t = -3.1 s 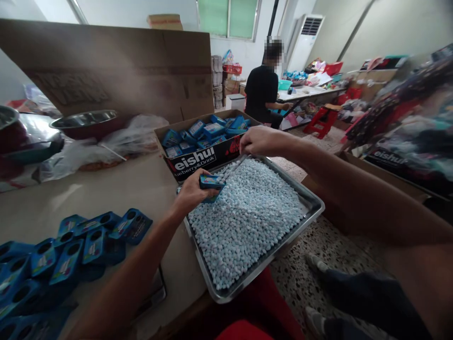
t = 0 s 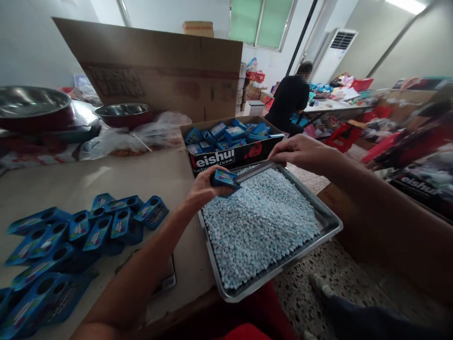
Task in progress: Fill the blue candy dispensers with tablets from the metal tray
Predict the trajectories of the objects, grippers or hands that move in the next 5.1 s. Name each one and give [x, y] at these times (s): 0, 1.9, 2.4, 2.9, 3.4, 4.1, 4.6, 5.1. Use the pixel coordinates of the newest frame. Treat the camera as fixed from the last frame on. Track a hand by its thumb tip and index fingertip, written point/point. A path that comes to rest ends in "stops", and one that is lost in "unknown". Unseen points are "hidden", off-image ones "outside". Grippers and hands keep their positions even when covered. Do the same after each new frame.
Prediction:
narrow metal scoop: [255, 170] [264, 192] [263, 185] [268, 181] [292, 166] [271, 191] [260, 166] [289, 199]
blue candy dispenser: [225, 178] hidden [135, 188] stops
blue candy dispenser: hidden [202, 118] [221, 180] [236, 184] [235, 180] [230, 177] [234, 178] [226, 177]
left hand: [236, 196]/[229, 178] [204, 125]/[199, 119] [217, 175]/[214, 174] [232, 191]/[230, 178] [238, 192]/[237, 180] [230, 188]/[228, 178] [234, 189]/[232, 178] [229, 190]/[225, 177]
right hand: [269, 162]/[267, 168] [280, 187]/[277, 193] [278, 185]/[277, 186] [275, 176]/[276, 178] [308, 158]/[303, 161] [284, 190]/[283, 193] [267, 155]/[269, 157] [289, 196]/[289, 200]

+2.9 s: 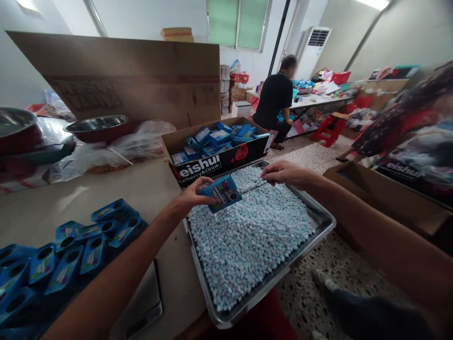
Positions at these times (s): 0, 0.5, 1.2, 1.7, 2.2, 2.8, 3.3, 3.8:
narrow metal scoop: [253, 186] [277, 168] [260, 195] [243, 171] [279, 201] [254, 185] [250, 168] [262, 200]
blue candy dispenser: [220, 193] [219, 188] [215, 186] [218, 187] [209, 187] [221, 193] stops
left hand: [216, 202]/[214, 186] [223, 201]/[221, 189] [215, 198]/[212, 187] [220, 199]/[216, 187] [213, 201]/[208, 186] [222, 204]/[219, 193] stops
right hand: [260, 181]/[262, 182] [292, 158]/[288, 162] [272, 193]/[273, 196] [248, 160]/[252, 161] [280, 197]/[280, 202] [269, 183]/[270, 184] [269, 155]/[269, 159] [265, 201]/[265, 205]

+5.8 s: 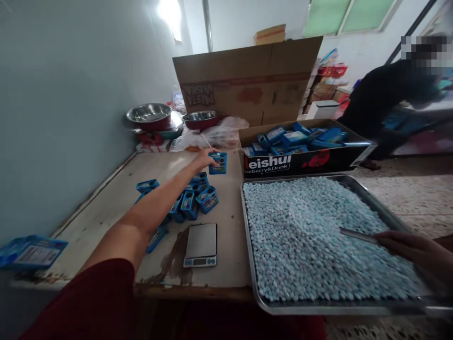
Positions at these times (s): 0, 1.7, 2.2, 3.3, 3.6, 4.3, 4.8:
narrow metal scoop: hidden hidden [344, 188] [384, 218] [331, 213] [338, 169] [354, 184]
blue candy dispenser: [218, 162] [197, 171] stops
blue candy dispenser: hidden [301, 153] [288, 146] [282, 195] [279, 196] [291, 197] [281, 197]
left hand: [220, 166]/[219, 154] [307, 157]/[300, 151] [295, 141]/[293, 132] [290, 189]/[287, 179] [288, 190]/[286, 182] [293, 192]/[297, 182] [297, 193]/[290, 184]

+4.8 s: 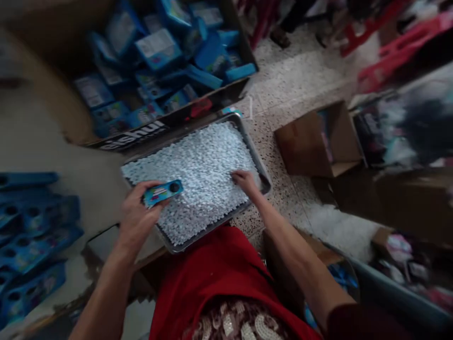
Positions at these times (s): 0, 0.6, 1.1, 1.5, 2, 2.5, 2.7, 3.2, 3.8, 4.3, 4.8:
narrow metal scoop: [211, 184] [229, 183] [222, 184] [251, 178] [246, 179] [249, 176] [226, 174] [217, 172] [208, 174] [258, 176] [217, 177]
blue candy dispenser: [163, 192] [187, 182] [194, 183] [183, 184] [108, 189] [48, 166] [52, 165] stops
blue candy dispenser: [145, 115] [145, 115] [145, 115] [145, 115] [145, 115] [145, 115] [148, 117] [79, 118] [180, 179] [158, 177] [165, 188]
left hand: [171, 197]/[164, 185] [190, 189]/[192, 178] [195, 189]/[199, 179] [187, 192]/[181, 180] [107, 197]/[83, 190] [52, 147]/[7, 135] [141, 112]/[132, 100] [89, 135]/[52, 107] [182, 185]/[175, 175] [166, 184]/[151, 172] [166, 195]/[164, 182]

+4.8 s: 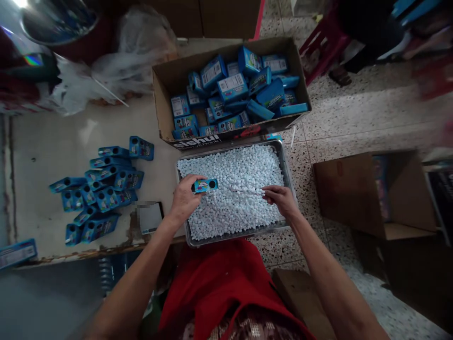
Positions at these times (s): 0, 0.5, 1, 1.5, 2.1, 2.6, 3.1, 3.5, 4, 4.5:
narrow metal scoop: [247, 190] [233, 194] [284, 208] [248, 191] [227, 192] [278, 200] [249, 192] [239, 189] [226, 196] [291, 205]
blue candy dispenser: [205, 185] [211, 191] [206, 185] [205, 188] [206, 188] [204, 184] [207, 187] [213, 189] [208, 185] [169, 173]
left hand: [205, 191]/[207, 180] [212, 195]/[217, 186] [209, 192]/[208, 182] [202, 195]/[205, 185] [200, 195]/[206, 184] [204, 191]/[206, 180] [201, 194]/[207, 184] [207, 196]/[214, 186] [205, 194]/[211, 182] [169, 181]/[163, 171]
right hand: [264, 190]/[261, 190] [246, 191]/[242, 193] [293, 208]/[293, 207] [265, 192]/[263, 191] [238, 191]/[236, 192] [288, 201]/[289, 201] [265, 193]/[265, 192] [256, 185]/[256, 185] [245, 200]/[238, 195] [303, 210]/[304, 209]

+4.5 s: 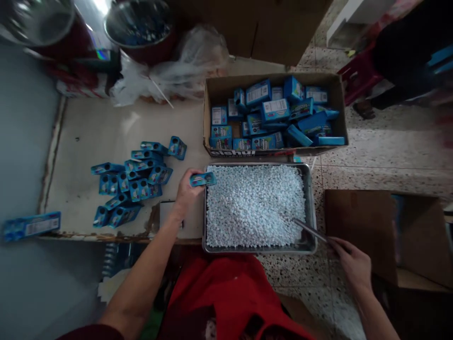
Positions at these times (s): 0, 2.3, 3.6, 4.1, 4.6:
narrow metal scoop: [311, 230] [289, 221] [307, 227] [269, 211] [265, 212]
blue candy dispenser: [203, 178] [182, 170] stops
blue candy dispenser: [221, 144] hidden [234, 191] [234, 200] [233, 205]
right hand: [325, 239]/[324, 238] [293, 224]/[292, 223] [321, 232]/[320, 230] [286, 216]/[283, 214] [283, 212]/[280, 209]

